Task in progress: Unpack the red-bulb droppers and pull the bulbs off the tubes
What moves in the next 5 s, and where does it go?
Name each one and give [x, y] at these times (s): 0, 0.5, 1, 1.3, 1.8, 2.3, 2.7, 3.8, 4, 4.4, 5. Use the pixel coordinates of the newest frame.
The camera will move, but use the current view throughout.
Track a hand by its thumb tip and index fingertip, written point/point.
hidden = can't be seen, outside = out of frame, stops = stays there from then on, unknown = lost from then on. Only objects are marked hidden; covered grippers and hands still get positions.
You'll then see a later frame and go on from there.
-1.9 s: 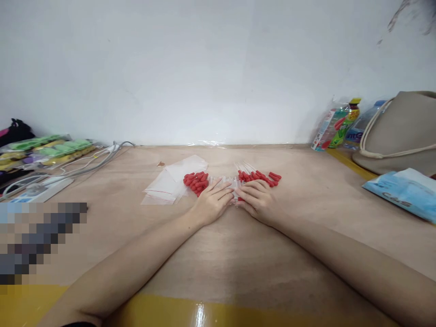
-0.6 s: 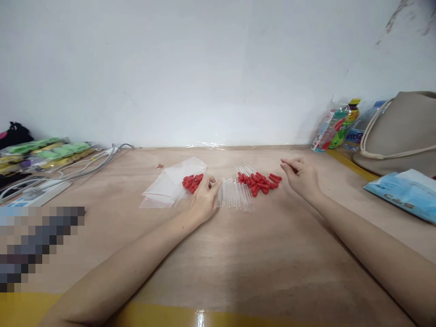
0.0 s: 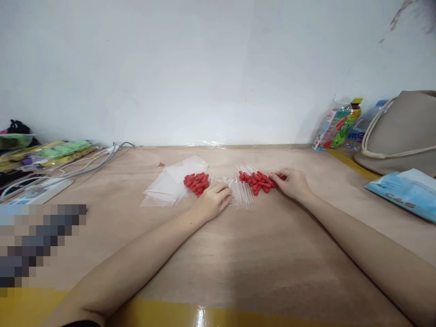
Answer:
red rubber dropper bulb: hidden hidden [262, 163] [261, 185] [247, 198] [245, 207] [246, 208] [276, 170] [276, 170] [273, 177] hidden
clear dropper tube: hidden hidden [256, 152] [247, 181] [235, 197] [236, 206] [237, 207] [217, 189] [219, 190] hidden hidden
left hand: [233, 195]/[233, 194] [240, 211]/[236, 191] [235, 210]/[237, 195] [234, 204]/[232, 187] [234, 200]/[238, 194] [234, 206]/[237, 204] [232, 208]/[237, 206] [215, 185]/[221, 183] [217, 189]/[221, 187] [233, 203]/[227, 189] [225, 193]/[225, 187]
right hand: [273, 175]/[271, 178] [264, 171]/[268, 173] [261, 165]/[264, 171] [261, 180]/[260, 174] [247, 201]/[242, 193] [244, 207]/[238, 202] [248, 210]/[241, 205] [280, 171]/[280, 170] [276, 171]/[279, 171] [272, 172]/[272, 175] [259, 172]/[265, 177]

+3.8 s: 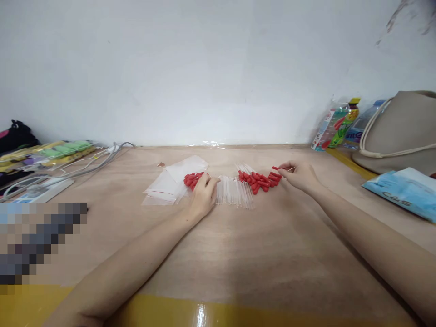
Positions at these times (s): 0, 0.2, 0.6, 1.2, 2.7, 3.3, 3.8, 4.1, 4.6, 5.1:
red rubber dropper bulb: hidden hidden hidden [261, 173] [243, 207] [247, 207] [263, 188] [277, 168] [276, 174] hidden
clear dropper tube: hidden hidden hidden [253, 166] [234, 205] [237, 205] [216, 186] [212, 186] hidden hidden
left hand: [215, 185]/[221, 182] [218, 188]/[221, 186] [233, 202]/[227, 188] [225, 192]/[225, 186] [233, 205]/[236, 204] [232, 205]/[236, 204] [216, 187]/[220, 181] [209, 184]/[217, 179] [220, 193]/[220, 189] [220, 190]/[221, 186]
right hand: [280, 170]/[280, 169] [276, 171]/[279, 170] [272, 171]/[272, 174] [259, 171]/[265, 176] [244, 208]/[239, 204] [248, 208]/[242, 203] [264, 182]/[261, 177] [275, 172]/[275, 169] [275, 175]/[274, 175] [256, 174]/[259, 175]

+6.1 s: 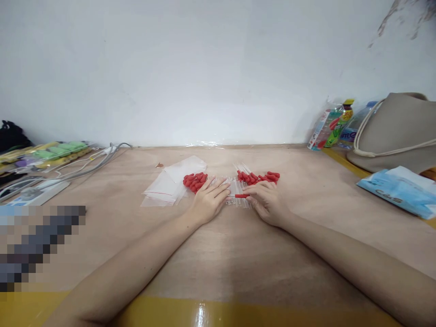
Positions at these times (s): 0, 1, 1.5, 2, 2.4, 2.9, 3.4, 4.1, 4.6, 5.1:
red rubber dropper bulb: [241, 195] [241, 205] [256, 192] [277, 165] [272, 174] hidden hidden hidden hidden hidden
clear dropper tube: [228, 195] [232, 203] [222, 189] [212, 187] hidden hidden hidden hidden hidden hidden
red rubber dropper bulb: hidden hidden hidden hidden hidden hidden [253, 174] [250, 196] [244, 204] [246, 207]
clear dropper tube: hidden hidden hidden hidden hidden hidden [247, 168] [237, 194] [235, 203] [236, 205]
left hand: [229, 198]/[233, 193] [230, 204]/[234, 201] [217, 194]/[222, 189] [209, 185]/[215, 185] [221, 192]/[220, 187] [228, 208]/[228, 190] [227, 204]/[228, 189] [229, 200]/[232, 187] [232, 204]/[234, 200] [230, 207]/[234, 204]
right hand: [248, 198]/[243, 193] [241, 205]/[236, 201] [255, 193]/[250, 188] [277, 167]/[277, 160] [274, 172]/[273, 173] [261, 170]/[264, 174] [251, 174]/[258, 175] [251, 197]/[248, 194] [243, 204]/[237, 198] [247, 208]/[241, 203]

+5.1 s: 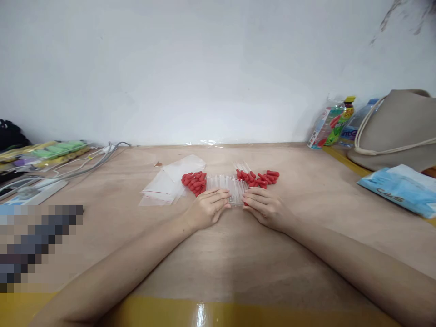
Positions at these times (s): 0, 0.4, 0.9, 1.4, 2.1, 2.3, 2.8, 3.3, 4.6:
red rubber dropper bulb: [245, 206] [258, 195] [271, 163] [268, 171] hidden hidden hidden hidden hidden
clear dropper tube: [235, 204] [227, 193] [230, 181] hidden hidden hidden hidden hidden hidden
red rubber dropper bulb: hidden hidden hidden hidden [252, 173] [255, 161] [249, 197] [247, 206] [270, 161]
clear dropper tube: hidden hidden hidden hidden [246, 166] [247, 152] [236, 197] [237, 204] [234, 187]
left hand: [229, 206]/[233, 203] [219, 197]/[224, 193] [225, 185]/[233, 184] [239, 201]/[236, 186] [231, 200]/[232, 190] [229, 199]/[230, 187] [232, 202]/[236, 188] [234, 204]/[237, 201] [234, 192]/[237, 186]
right hand: [246, 207]/[240, 203] [259, 195]/[253, 190] [269, 165]/[271, 165] [268, 169]/[269, 171] [251, 174]/[253, 172] [252, 159]/[254, 163] [251, 198]/[246, 195] [246, 203]/[247, 201] [271, 162]/[272, 160]

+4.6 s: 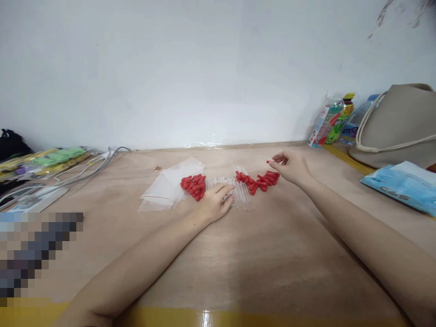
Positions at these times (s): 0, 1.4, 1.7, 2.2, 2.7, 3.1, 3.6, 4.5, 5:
red rubber dropper bulb: hidden [243, 176] [246, 163] [245, 196] [241, 212] [242, 212] [254, 201] [269, 165] [270, 172]
clear dropper tube: hidden [236, 170] [236, 159] [232, 197] [233, 210] [233, 210] [223, 198] hidden hidden
left hand: [234, 194]/[236, 188] [240, 207]/[236, 190] [235, 197]/[231, 178] [230, 199]/[232, 195] [228, 211]/[233, 209] [227, 212]/[233, 210] [218, 201]/[223, 198] [222, 205]/[219, 189] [217, 209]/[219, 194]
right hand: [271, 163]/[271, 161] [241, 175]/[246, 178] [251, 166]/[251, 169] [247, 203]/[243, 194] [242, 213]/[238, 209] [245, 214]/[239, 209] [255, 204]/[249, 199] [272, 167]/[272, 164] [270, 168]/[270, 170]

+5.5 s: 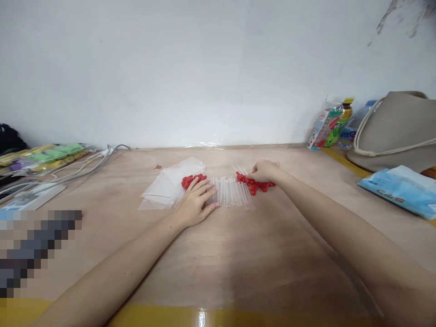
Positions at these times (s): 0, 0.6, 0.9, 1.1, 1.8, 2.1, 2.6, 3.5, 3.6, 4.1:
red rubber dropper bulb: [251, 177] [254, 169] [251, 199] [245, 203] [243, 212] [245, 212] [248, 215] [274, 156] [274, 158] [273, 170]
clear dropper tube: [245, 170] [243, 156] [237, 197] [234, 203] [235, 210] [236, 211] [238, 212] [242, 190] [244, 191] hidden
left hand: [218, 205]/[219, 192] [217, 202]/[221, 186] [226, 206]/[230, 188] [232, 208]/[236, 199] [232, 212]/[236, 211] [231, 213]/[235, 212] [227, 213]/[233, 211] [241, 192]/[246, 194] [243, 195]/[248, 194] [255, 215]/[249, 195]
right hand: [250, 176]/[256, 183] [252, 166]/[256, 175] [252, 198]/[248, 192] [248, 204]/[243, 202] [245, 214]/[241, 210] [248, 215]/[244, 212] [254, 215]/[247, 213] [276, 159]/[275, 156] [276, 160]/[277, 158] [272, 167]/[271, 169]

